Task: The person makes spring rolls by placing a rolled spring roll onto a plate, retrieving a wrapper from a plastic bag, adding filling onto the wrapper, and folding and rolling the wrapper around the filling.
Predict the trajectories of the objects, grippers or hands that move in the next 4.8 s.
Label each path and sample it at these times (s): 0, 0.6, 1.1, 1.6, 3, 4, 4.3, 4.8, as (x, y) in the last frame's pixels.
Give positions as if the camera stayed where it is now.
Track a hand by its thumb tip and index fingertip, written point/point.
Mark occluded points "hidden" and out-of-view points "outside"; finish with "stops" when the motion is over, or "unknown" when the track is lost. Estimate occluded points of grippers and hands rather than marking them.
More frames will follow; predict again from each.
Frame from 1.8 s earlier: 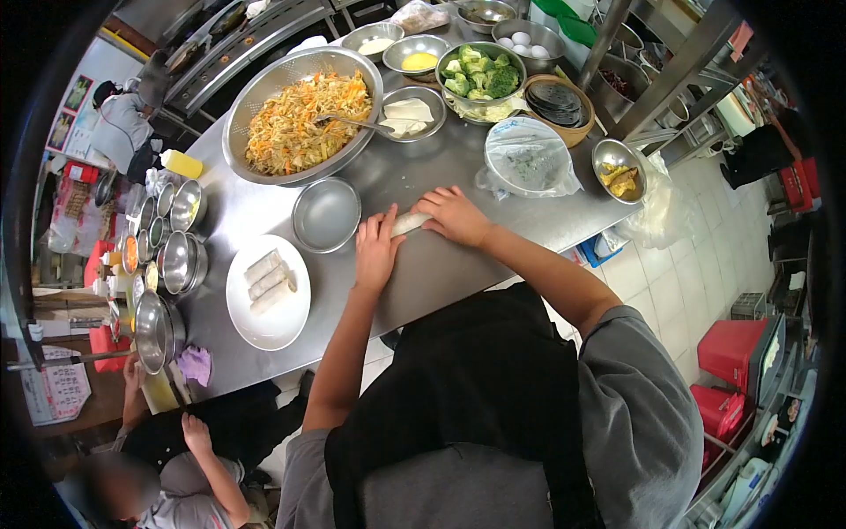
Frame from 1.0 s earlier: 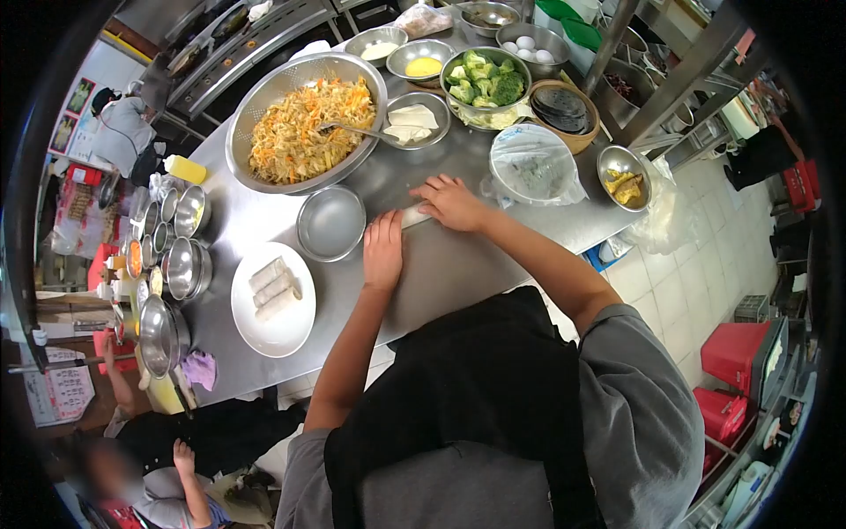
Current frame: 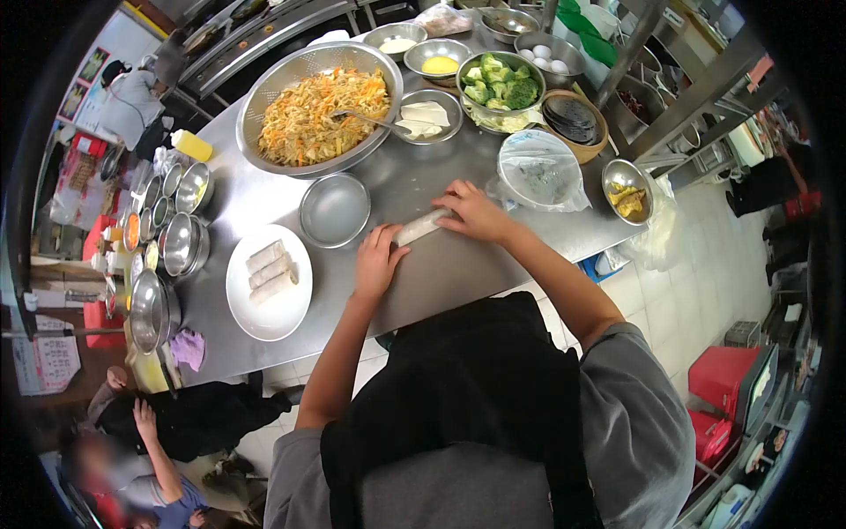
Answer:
rolled spring roll: (422, 226) (371, 257) (268, 306) (273, 306) (284, 301) stops
clear plastic bag of wrappers: (654, 233) (654, 233) (654, 233) (654, 233) (662, 228) (637, 212) (645, 213) (636, 212)
left hand: (408, 249)/(399, 225) (355, 280)/(319, 257) (304, 377)/(282, 374) (293, 351)/(271, 344) (417, 293)/(410, 278) (567, 289)/(567, 279) stops
right hand: (442, 229)/(435, 203) (382, 269)/(370, 253) (279, 311)/(264, 299) (289, 305)/(270, 279) (688, 264)/(688, 253) (665, 218)/(667, 227) (677, 221)/(675, 229) (661, 222)/(664, 226)

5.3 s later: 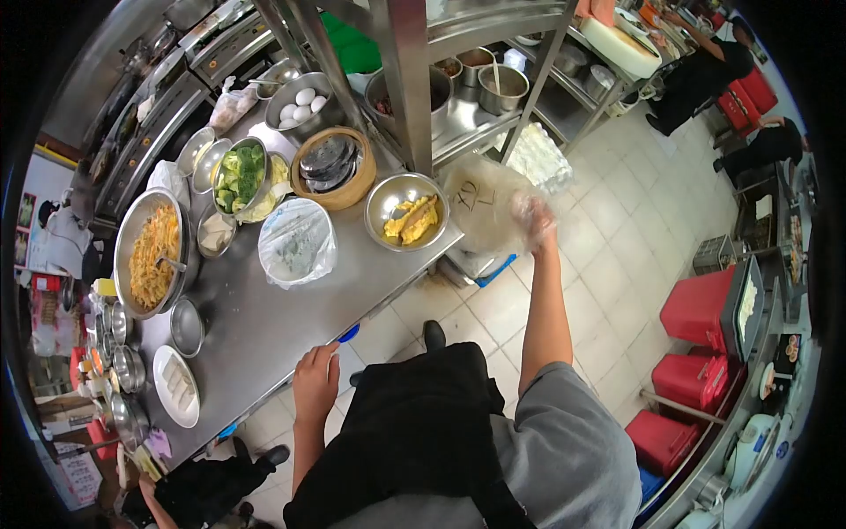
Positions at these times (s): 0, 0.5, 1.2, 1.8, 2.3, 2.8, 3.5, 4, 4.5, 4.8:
round spring roll wrapper: hidden hidden hidden (554, 224) (563, 194) (539, 184) (585, 154) (348, 317) (223, 374) (243, 350)
clear plastic bag of wrappers: (492, 205) (497, 210) (495, 209) (500, 208) (500, 214) (484, 204) (502, 208) (484, 224) stops
left hand: (335, 359)/(336, 346) (349, 358)/(350, 346) (366, 359)/(367, 349) (384, 350)/(386, 340) (429, 337)/(435, 324) (525, 242)/(539, 221) (490, 239)/(495, 213) (352, 300)/(402, 280) (224, 399)/(204, 383) (233, 378)/(213, 367)
right hand: (529, 199)/(523, 197) (546, 213)/(541, 212) (546, 213)/(539, 210) (559, 212)/(551, 215) (576, 180)/(565, 174) (550, 173)/(538, 176) (632, 150)/(612, 134) (358, 338)/(346, 305) (206, 350)/(202, 339) (251, 310)/(253, 282)

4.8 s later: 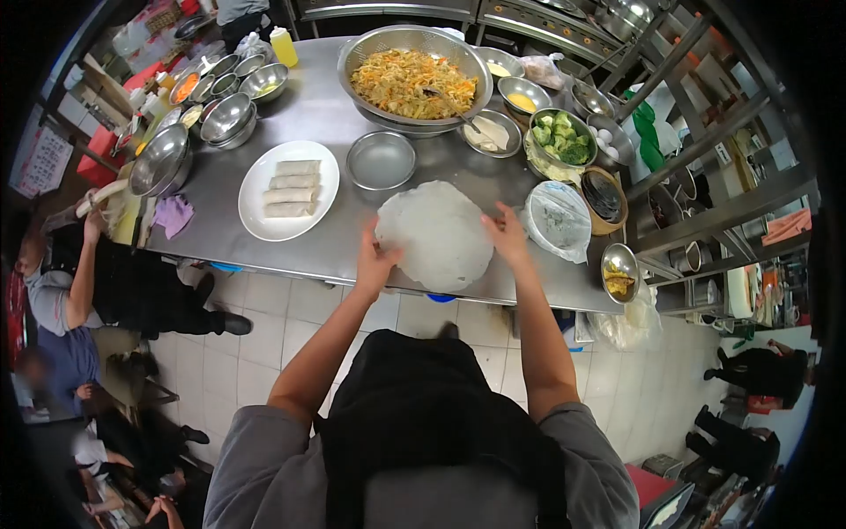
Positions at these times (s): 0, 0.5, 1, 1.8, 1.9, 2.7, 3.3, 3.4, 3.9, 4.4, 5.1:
round spring roll wrapper: (435, 237) (440, 238) (440, 237) (440, 217) (441, 217) (435, 219) (439, 221) (441, 219) (439, 218) (437, 207) (440, 205)
left hand: (400, 247)/(381, 218) (418, 279)/(420, 269) (401, 258)/(400, 226) (414, 256)/(388, 234) (415, 251)/(389, 232) (408, 262)/(403, 246) (407, 258)/(407, 248) (413, 252)/(410, 245) (406, 250)/(402, 244) (401, 221)/(397, 215) (410, 228)/(415, 217)
right hand: (481, 219)/(497, 202) (489, 234)/(492, 220) (483, 223)/(475, 207) (432, 266)/(442, 244) (428, 255)/(437, 238) (485, 233)/(491, 225) (492, 234)/(497, 222) (481, 238)/(490, 223) (472, 261)/(465, 249) (472, 223)/(478, 216) (462, 229)/(460, 223)

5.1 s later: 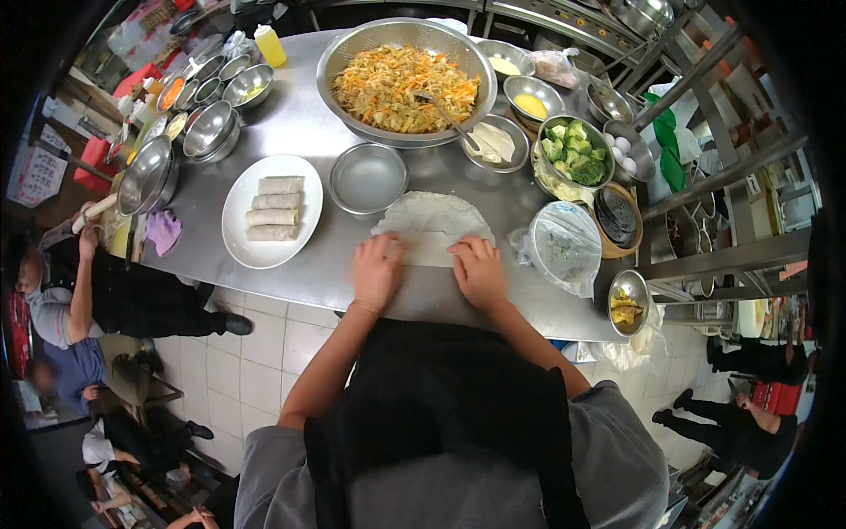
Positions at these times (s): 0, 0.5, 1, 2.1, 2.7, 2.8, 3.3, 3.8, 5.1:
metal spoon: (448, 119) (436, 106) (465, 57) (438, 80) (442, 93) (445, 90) (443, 93) (456, 88) (451, 233)
left hand: (398, 257)/(404, 245) (416, 261)/(422, 247) (376, 256)/(377, 245) (374, 132)/(339, 123) (375, 134)/(340, 121) (375, 134)/(340, 122) (376, 135)/(342, 120) (380, 203)/(366, 182) (388, 254)/(384, 237)
right hand: (456, 260)/(453, 253) (453, 133)/(456, 116) (487, 65)/(488, 65) (446, 78)/(454, 83) (444, 90)/(452, 92) (454, 81)/(462, 85) (451, 94)/(454, 95) (467, 87)/(468, 89) (472, 239)/(468, 233)

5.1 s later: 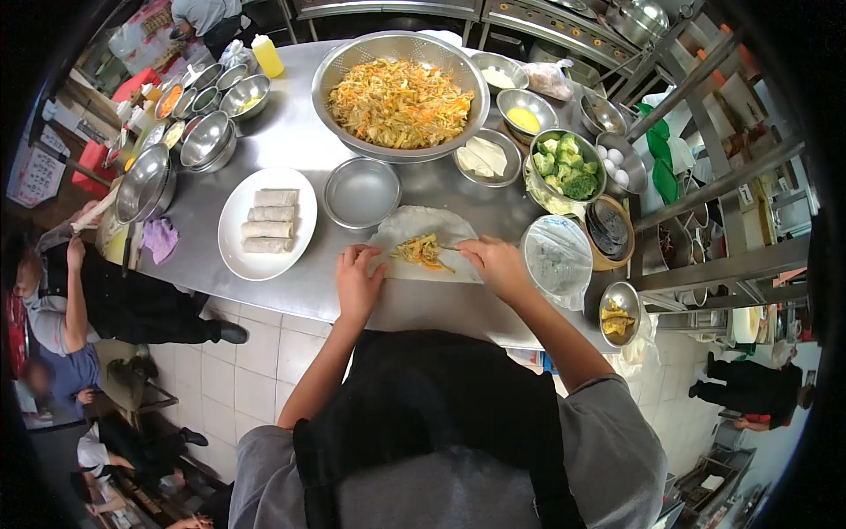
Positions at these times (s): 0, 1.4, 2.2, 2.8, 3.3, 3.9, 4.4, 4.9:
metal spoon: (443, 247) (463, 109) (431, 97) (433, 97) (455, 98) (462, 228) (465, 243) (478, 243)
portion of shredded vegetable filling: (420, 253) (434, 257) (428, 255) (428, 255) (428, 255) (428, 255) (437, 251) (447, 246)
left hand: (381, 268)/(376, 252) (421, 261)/(422, 247) (404, 258)/(400, 252) (403, 264)/(401, 252) (399, 268)/(394, 255) (390, 260)/(389, 246) (420, 266)/(425, 254) (431, 264)/(434, 255)
right hand: (463, 254)/(459, 248) (502, 127)/(496, 124) (442, 100)/(441, 102) (445, 90)/(453, 96) (468, 95)/(466, 102) (490, 227)/(485, 228) (488, 246)/(483, 242) (506, 249)/(500, 246)

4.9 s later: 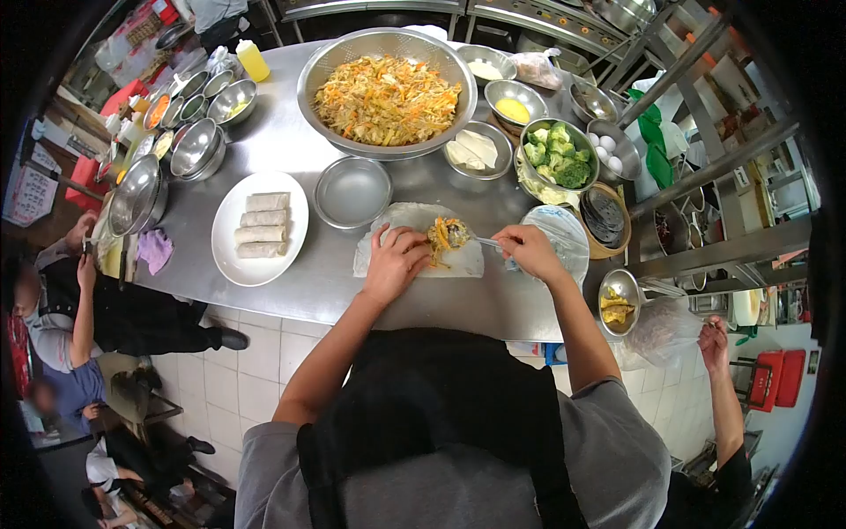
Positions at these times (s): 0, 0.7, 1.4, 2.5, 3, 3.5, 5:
metal spoon: (472, 237) (470, 237) (425, 117) (440, 126) stops
portion of shredded vegetable filling: (440, 242) (429, 251) (429, 253) (425, 250) stops
left hand: (426, 261)/(428, 251) (404, 261)/(404, 245) (416, 264)/(419, 238) (413, 259)/(417, 245) (415, 264)/(419, 243) (408, 272)/(415, 234) (404, 265)/(413, 238)
right hand: (500, 242)/(494, 239) (504, 251)/(500, 244) (447, 129)/(436, 117) (434, 250)/(436, 244) (431, 257)/(434, 243) (448, 259)/(449, 236) (437, 251)/(437, 245)

